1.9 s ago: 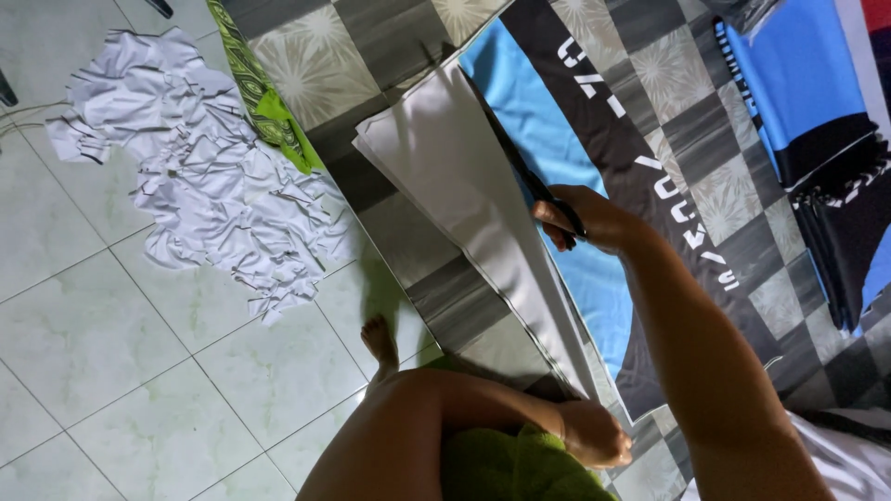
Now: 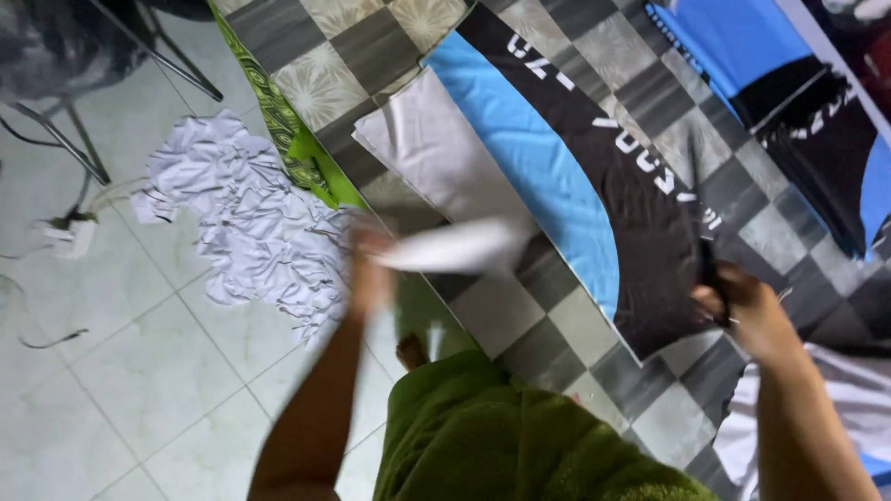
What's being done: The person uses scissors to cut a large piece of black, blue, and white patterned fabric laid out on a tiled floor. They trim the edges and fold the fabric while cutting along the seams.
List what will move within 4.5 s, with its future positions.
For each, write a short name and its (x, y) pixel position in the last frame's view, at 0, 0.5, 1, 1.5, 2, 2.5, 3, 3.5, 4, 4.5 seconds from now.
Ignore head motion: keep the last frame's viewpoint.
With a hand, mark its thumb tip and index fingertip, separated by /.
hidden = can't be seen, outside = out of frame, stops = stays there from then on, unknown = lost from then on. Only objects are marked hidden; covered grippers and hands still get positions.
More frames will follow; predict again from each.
black scissors: (704, 253) (727, 305) (569, 360) (540, 333) stops
white fabric offcut: (459, 206) (330, 198) hidden hidden hidden hidden hidden hidden hidden hidden
black and blue fabric panel with white lettering: (592, 181) (592, 181) (592, 181) (592, 181) (603, 215) (594, 210) (587, 215) stops
left hand: (354, 244)/(371, 252) (166, 267)/(162, 262) (291, 240)/(227, 225) (442, 128)/(456, 118) (457, 63)/(459, 60) (477, 45)/(481, 52) (452, 49)/(464, 49) (456, 46)/(456, 46) stops
right hand: (694, 289)/(696, 292) (710, 353)/(710, 369) (594, 422)/(608, 388) (624, 350)/(639, 328) (665, 331)/(670, 324) (675, 300)/(682, 314) (661, 343)/(666, 325) (661, 328)/(665, 329) stops

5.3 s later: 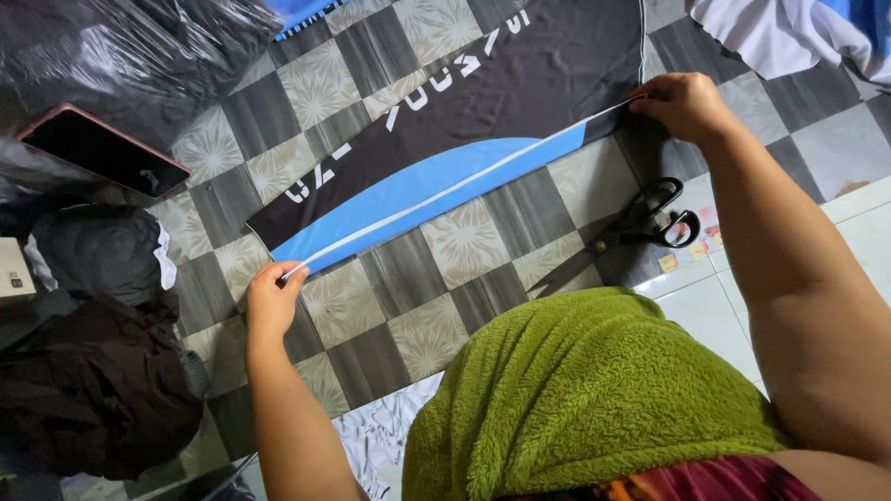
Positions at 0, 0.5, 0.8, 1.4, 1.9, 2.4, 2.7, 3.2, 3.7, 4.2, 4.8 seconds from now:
black and blue fabric panel with white lettering: (466, 136) (472, 142) (483, 153) (478, 155) (543, 110) (530, 124) (534, 119) (537, 111) (545, 107) (553, 94) (549, 99)
left hand: (304, 270)/(302, 267) (305, 292)/(313, 283) (332, 316)/(329, 311) (279, 262)/(266, 266) (456, 217)/(400, 172) (475, 253)/(438, 227) (488, 267)/(449, 244) (473, 259)/(438, 240) (469, 232)/(438, 211) (475, 175)/(440, 163) (476, 181)/(436, 169)
right hand: (633, 107)/(632, 98) (657, 130)/(647, 130) (667, 119)/(652, 120) (408, 241)/(393, 240) (469, 126)/(453, 127) (519, 140)/(514, 101) (502, 125)/(505, 108) (502, 108)/(507, 93) (583, 33)/(590, 1) (605, 51)/(600, 10) (562, 77)/(550, 54)

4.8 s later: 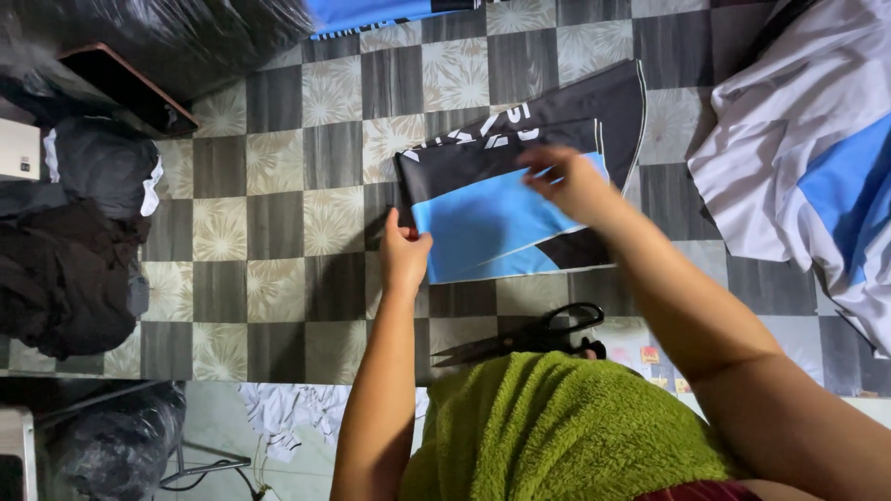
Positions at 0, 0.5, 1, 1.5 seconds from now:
black and blue fabric panel with white lettering: (518, 192) (524, 186) (546, 169) (575, 157)
left hand: (426, 236)/(399, 210) (440, 261)/(417, 244) (549, 230)/(543, 198) (612, 225)/(613, 191)
right hand: (526, 182)/(524, 156) (403, 173)/(394, 154) (543, 101)/(540, 76) (630, 100)/(638, 74)

